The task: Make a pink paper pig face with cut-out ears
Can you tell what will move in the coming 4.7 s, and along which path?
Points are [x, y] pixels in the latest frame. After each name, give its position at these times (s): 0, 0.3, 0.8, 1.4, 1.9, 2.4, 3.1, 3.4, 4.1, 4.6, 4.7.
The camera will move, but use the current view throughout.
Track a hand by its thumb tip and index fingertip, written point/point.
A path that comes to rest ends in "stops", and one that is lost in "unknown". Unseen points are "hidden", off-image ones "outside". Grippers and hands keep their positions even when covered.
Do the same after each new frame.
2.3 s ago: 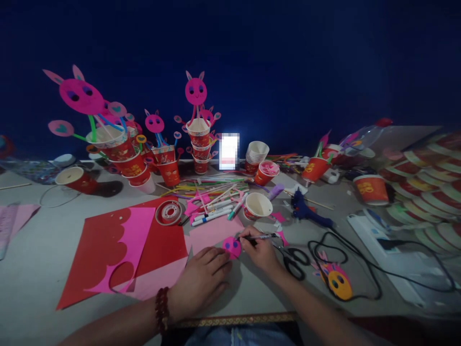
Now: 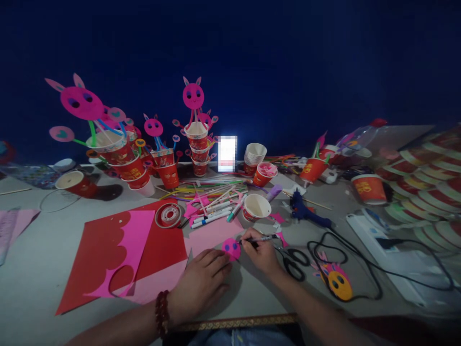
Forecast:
black pen with clear barrel: [259, 238] [258, 238] [258, 239] [260, 238] [261, 237] [258, 248] [256, 253] stops
left hand: [228, 285]/[234, 270] [228, 286]/[234, 269] [228, 285]/[234, 270] [229, 285]/[234, 269] [229, 282]/[235, 268] [229, 284]/[233, 266] [235, 320]/[233, 267] stops
right hand: [244, 240]/[243, 245] [244, 240]/[243, 246] [244, 239]/[243, 245] [246, 239]/[245, 243] [245, 238]/[246, 240] [243, 251]/[244, 253] [241, 252]/[242, 258] stops

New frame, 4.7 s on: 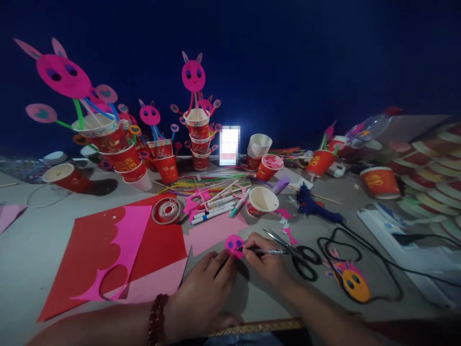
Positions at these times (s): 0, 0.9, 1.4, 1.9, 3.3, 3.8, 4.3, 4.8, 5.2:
black pen with clear barrel: [264, 250] [264, 251] [265, 250] [265, 248] [268, 246] [289, 250] [309, 262] [307, 259] [310, 257]
left hand: [242, 324]/[238, 265] [242, 325]/[237, 265] [242, 327]/[238, 264] [242, 327]/[237, 264] [240, 317]/[238, 265] [238, 307]/[236, 265] [202, 238]/[205, 242] [201, 220]/[206, 221] [227, 210]/[229, 212]
right hand: [246, 248]/[246, 256] [249, 249]/[249, 257] [249, 247]/[250, 256] [248, 246]/[250, 254] [252, 242]/[253, 248] [269, 238]/[267, 239] [291, 250]/[287, 247] [290, 249]/[286, 249] [296, 247]/[291, 245]

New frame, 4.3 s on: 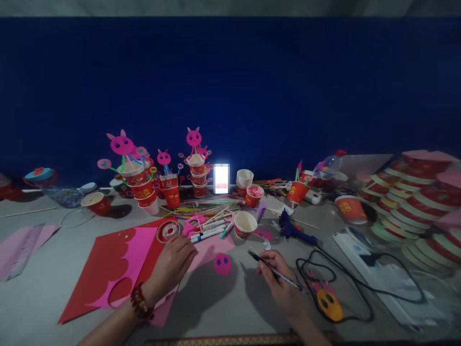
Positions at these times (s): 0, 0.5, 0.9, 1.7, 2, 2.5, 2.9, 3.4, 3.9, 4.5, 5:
black pen with clear barrel: [275, 271] [276, 270] [278, 268] [277, 267] [274, 268] [273, 267] [269, 268] [270, 269] [262, 270] [255, 273] [246, 274]
black pen cap: hidden hidden hidden hidden hidden hidden hidden hidden [210, 255] [223, 267] [222, 277]
left hand: [194, 250]/[197, 255] [195, 238]/[199, 239] [216, 230]/[218, 231] [196, 229]/[204, 229] [187, 227]/[196, 226] [195, 227]/[197, 230] [153, 220]/[157, 220] [180, 235]/[180, 236] [205, 252]/[206, 253] [223, 270]/[227, 269] [219, 277]/[221, 279]
right hand: [262, 261]/[260, 260] [262, 261]/[262, 263] [266, 259]/[265, 259] [267, 259]/[264, 258] [263, 261]/[261, 259] [263, 260]/[260, 261] [259, 262]/[257, 262] [259, 262]/[257, 262] [254, 264]/[251, 269] [240, 268]/[237, 273] [232, 269]/[229, 274]

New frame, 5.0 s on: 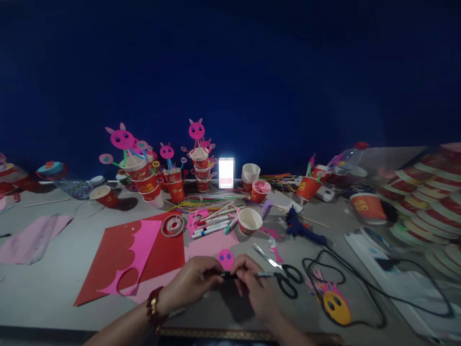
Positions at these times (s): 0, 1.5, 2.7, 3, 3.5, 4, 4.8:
black pen with clear barrel: [249, 275] [200, 243] stops
black pen cap: [224, 276] hidden hidden hidden [181, 245] stops
white marker with dark tip: [212, 226] [212, 226] [215, 225] [213, 225] [248, 282] [278, 266] [244, 256]
left hand: [221, 275]/[223, 277] [202, 228]/[204, 229] [200, 228]/[202, 228] [195, 231]/[197, 229] [226, 287]/[223, 290] [214, 290]/[210, 291] [217, 285]/[219, 281]
right hand: [234, 268]/[231, 273] [252, 269]/[247, 267] [252, 268]/[247, 268] [251, 271]/[245, 269] [233, 277]/[232, 290] [271, 254]/[267, 262] [233, 253]/[235, 262]

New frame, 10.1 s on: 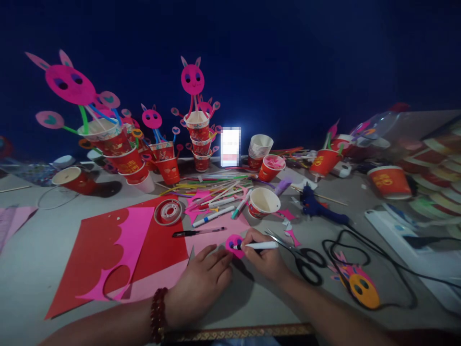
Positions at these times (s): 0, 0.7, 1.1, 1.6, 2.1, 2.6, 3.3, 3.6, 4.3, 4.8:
white marker with dark tip: [256, 246] [257, 245] [257, 245] [257, 245] [258, 245] [266, 240] [266, 244] stops
right hand: [245, 245]/[247, 253] [246, 243]/[248, 252] [245, 243]/[248, 251] [246, 244]/[248, 252] [247, 243]/[249, 251] [254, 238]/[256, 246] [254, 241]/[257, 251] stops

